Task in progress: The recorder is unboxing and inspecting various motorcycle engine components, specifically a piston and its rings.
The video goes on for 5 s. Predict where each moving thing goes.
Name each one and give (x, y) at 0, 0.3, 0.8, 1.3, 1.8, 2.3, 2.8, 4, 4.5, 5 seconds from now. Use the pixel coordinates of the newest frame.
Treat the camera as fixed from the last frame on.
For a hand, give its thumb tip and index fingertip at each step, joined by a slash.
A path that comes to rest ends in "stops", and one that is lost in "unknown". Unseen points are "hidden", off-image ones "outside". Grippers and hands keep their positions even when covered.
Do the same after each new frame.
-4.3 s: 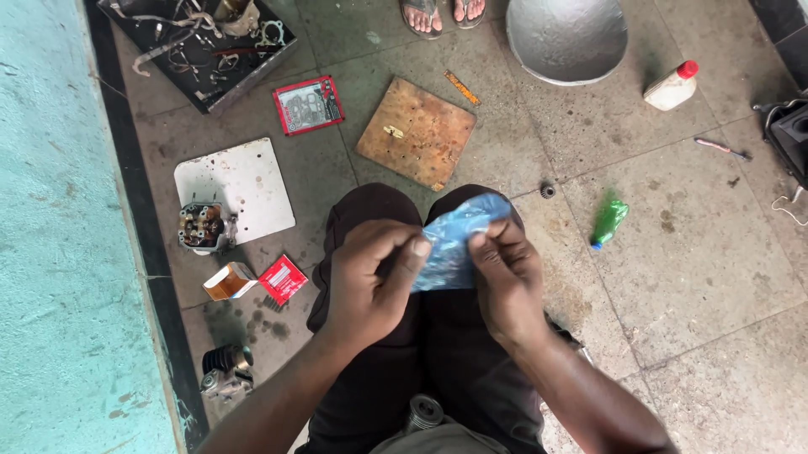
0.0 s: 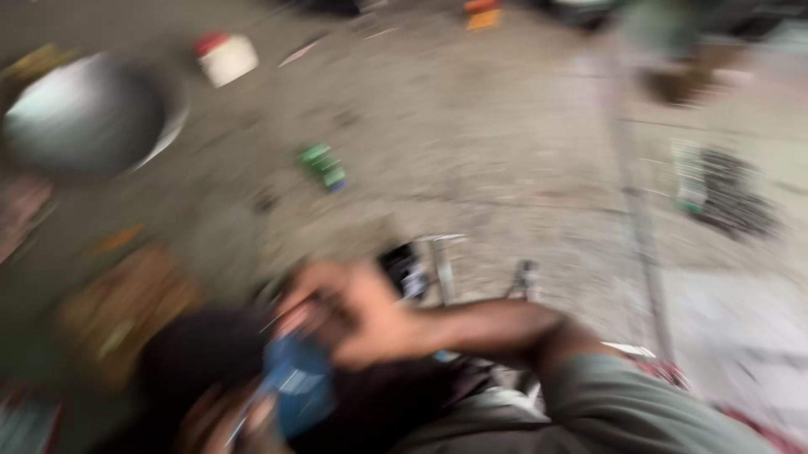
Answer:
blue plastic packet: (295, 381) (290, 366) (249, 376) (240, 370) (258, 362) (275, 373) (263, 374) (259, 441) outside outside
blue plastic scrap: hidden hidden hidden hidden hidden hidden hidden (189, 398) (434, 169) (450, 206)
right hand: (295, 315)/(284, 310) (303, 281)/(308, 276) (271, 344)/(261, 329) (264, 350)/(256, 346) (267, 361)/(273, 361) (269, 347)/(283, 344) (265, 319)/(270, 316) (317, 277)/(321, 293) (444, 174)/(463, 143) (364, 277)/(361, 276)

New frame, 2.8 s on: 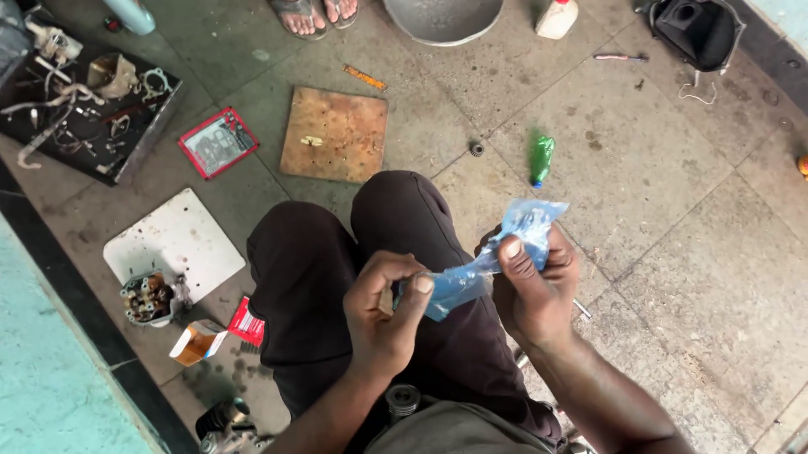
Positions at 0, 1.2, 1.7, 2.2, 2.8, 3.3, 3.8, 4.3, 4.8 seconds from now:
blue plastic packet: (470, 277) (425, 318) (388, 307) (385, 294) (354, 312) (298, 332) (270, 311) (319, 307) (325, 310)
blue plastic scrap: hidden (499, 264) (643, 241) (630, 282) stops
left hand: (427, 278)/(423, 280) (439, 320)/(423, 323) (370, 305)/(369, 295) (361, 289)/(354, 282) (368, 285)/(372, 273) (343, 274)/(332, 252) (286, 335)/(280, 321) (363, 293)/(362, 286) (352, 281)/(365, 290)
right hand: (514, 244)/(513, 244) (561, 249)/(549, 263) (632, 249)/(678, 242) (501, 262)/(492, 256) (479, 232)/(469, 215) (396, 285)/(390, 276) (400, 259)/(390, 243) (407, 270)/(401, 270) (412, 274)/(404, 271)

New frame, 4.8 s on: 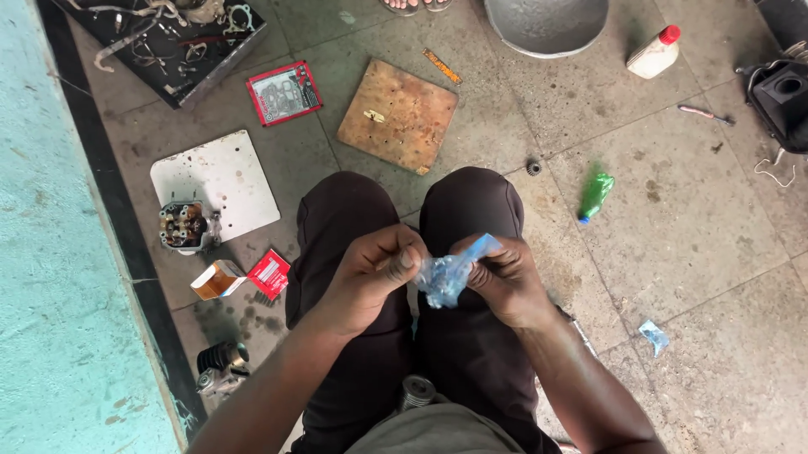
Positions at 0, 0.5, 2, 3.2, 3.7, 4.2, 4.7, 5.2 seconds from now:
blue plastic packet: (448, 272) (440, 262) (555, 245) (546, 283) stops
black cloth with orange stitching: hidden hidden hidden hidden (505, 148) (594, 127) (575, 160) (445, 208)
set of steel piston rings: hidden hidden (386, 236) (313, 265) (311, 224) (345, 222) (346, 222) (321, 222)
left hand: (413, 257)/(418, 268) (412, 264)/(406, 250) (373, 242)/(372, 232) (282, 267)/(294, 255) (286, 231)/(295, 225) (320, 236)/(323, 226) (320, 237)/(325, 233) (287, 236)/(295, 227)
right hand: (461, 266)/(452, 261) (455, 262)/(447, 256) (554, 260)/(547, 267) (458, 175)/(453, 170) (524, 152)/(519, 154) (625, 109)/(624, 97) (627, 22)/(633, 55) (462, 314)/(447, 266)

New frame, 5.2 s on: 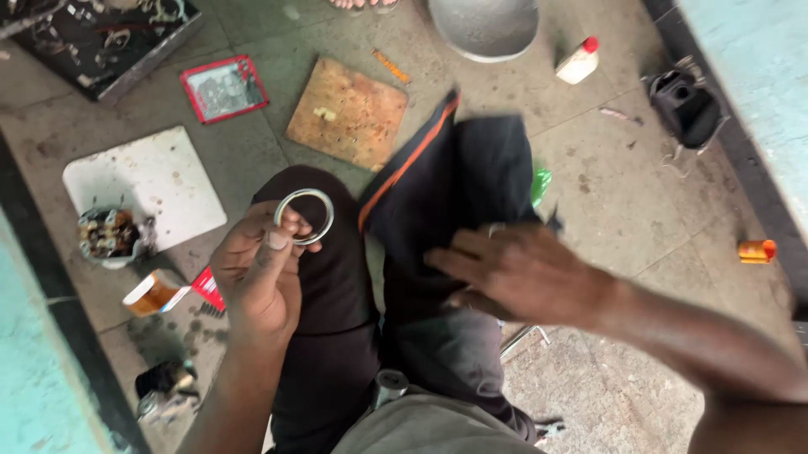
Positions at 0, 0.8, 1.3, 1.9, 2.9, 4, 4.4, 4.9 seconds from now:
set of steel piston rings: (304, 216) (442, 237) (459, 252) (456, 246) (455, 251) (455, 261) (464, 251) (455, 258)
left hand: (279, 230)/(286, 221) (426, 239)/(431, 237) (440, 251)/(444, 253) (445, 239)/(442, 227) (264, 415)/(257, 391) (446, 252)/(433, 246) (443, 248)/(444, 233) (437, 251)/(425, 249)
right hand: (455, 299)/(437, 253) (463, 302)/(486, 292) (479, 255)/(474, 247) (477, 259)/(477, 244) (522, 241)/(511, 224) (467, 251)/(476, 239) (476, 259)/(480, 251) (472, 271)/(479, 243)

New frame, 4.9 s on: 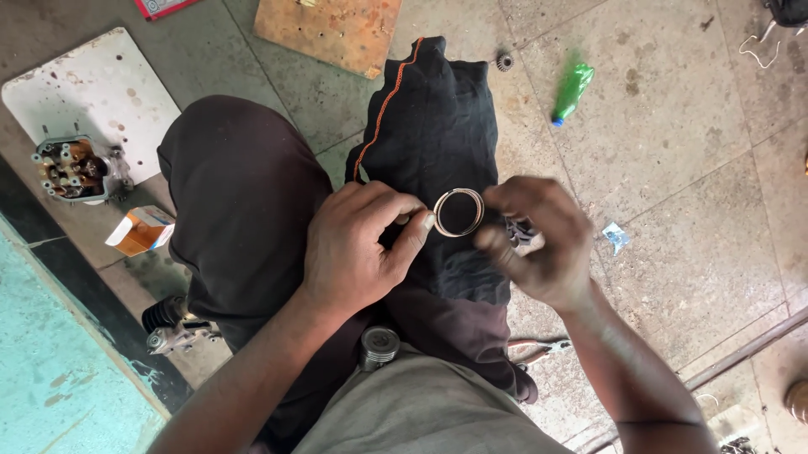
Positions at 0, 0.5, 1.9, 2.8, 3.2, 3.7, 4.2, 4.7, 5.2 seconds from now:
set of steel piston rings: (458, 212) (461, 216) (459, 221) (439, 197) (438, 194) (436, 186) (424, 169) (434, 178) (454, 195)
copper-coloured expander ring: hidden hidden hidden (477, 200) (469, 216) (467, 220) (493, 195) (462, 189) (462, 189)
left hand: (432, 217)/(418, 213) (442, 220)/(430, 218) (434, 242)/(442, 241) (420, 204)/(426, 206) (418, 195)/(418, 196) (415, 193)/(420, 193) (401, 185)/(409, 181) (406, 201)/(409, 195) (420, 212)/(423, 202)
right hand: (475, 238)/(486, 204) (487, 206)/(490, 208) (472, 210)/(472, 200) (496, 206)/(491, 192) (497, 221)/(488, 215) (489, 219)/(489, 211) (480, 229)/(489, 217) (476, 205)/(496, 181) (477, 191)/(480, 172)

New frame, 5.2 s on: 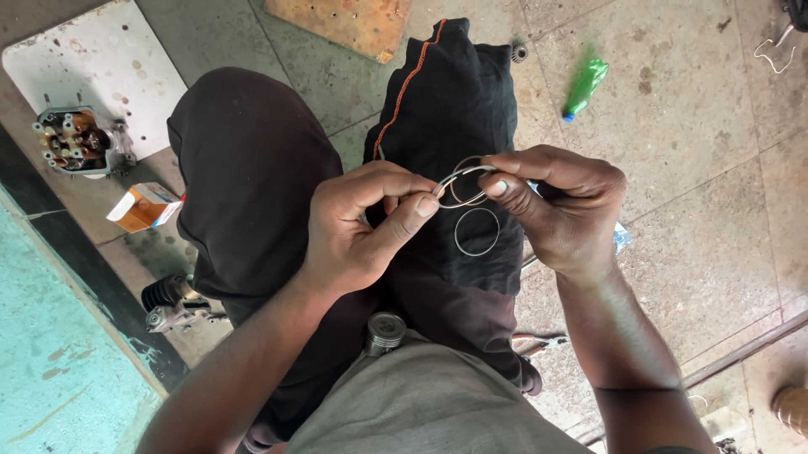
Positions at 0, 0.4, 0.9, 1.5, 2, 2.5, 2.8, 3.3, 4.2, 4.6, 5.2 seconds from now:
set of steel piston rings: (462, 185) (444, 164) (441, 176) (439, 172) (451, 184) (439, 168) (435, 169) (437, 169) (473, 174) (464, 159) (459, 147)
thin steel ring: hidden hidden hidden hidden hidden hidden hidden (485, 236) (478, 190) (484, 192) (463, 145)
left hand: (431, 201)/(434, 191) (419, 182)/(420, 175) (418, 187)/(418, 177) (434, 206)/(432, 196) (429, 212)/(429, 203) (415, 195)/(416, 188) (410, 194)/(413, 187) (413, 191)/(417, 189) (449, 180)/(446, 184) (443, 167)/(439, 174) (435, 142)/(438, 151)
right hand: (489, 182)/(493, 162) (524, 133)/(517, 130) (520, 137)/(519, 139) (478, 175)/(488, 167) (473, 179)/(479, 168) (491, 230)/(509, 237) (499, 240)/(503, 238) (497, 223)/(502, 212) (508, 192)/(511, 191) (507, 182)/(508, 176) (485, 135)/(499, 146)

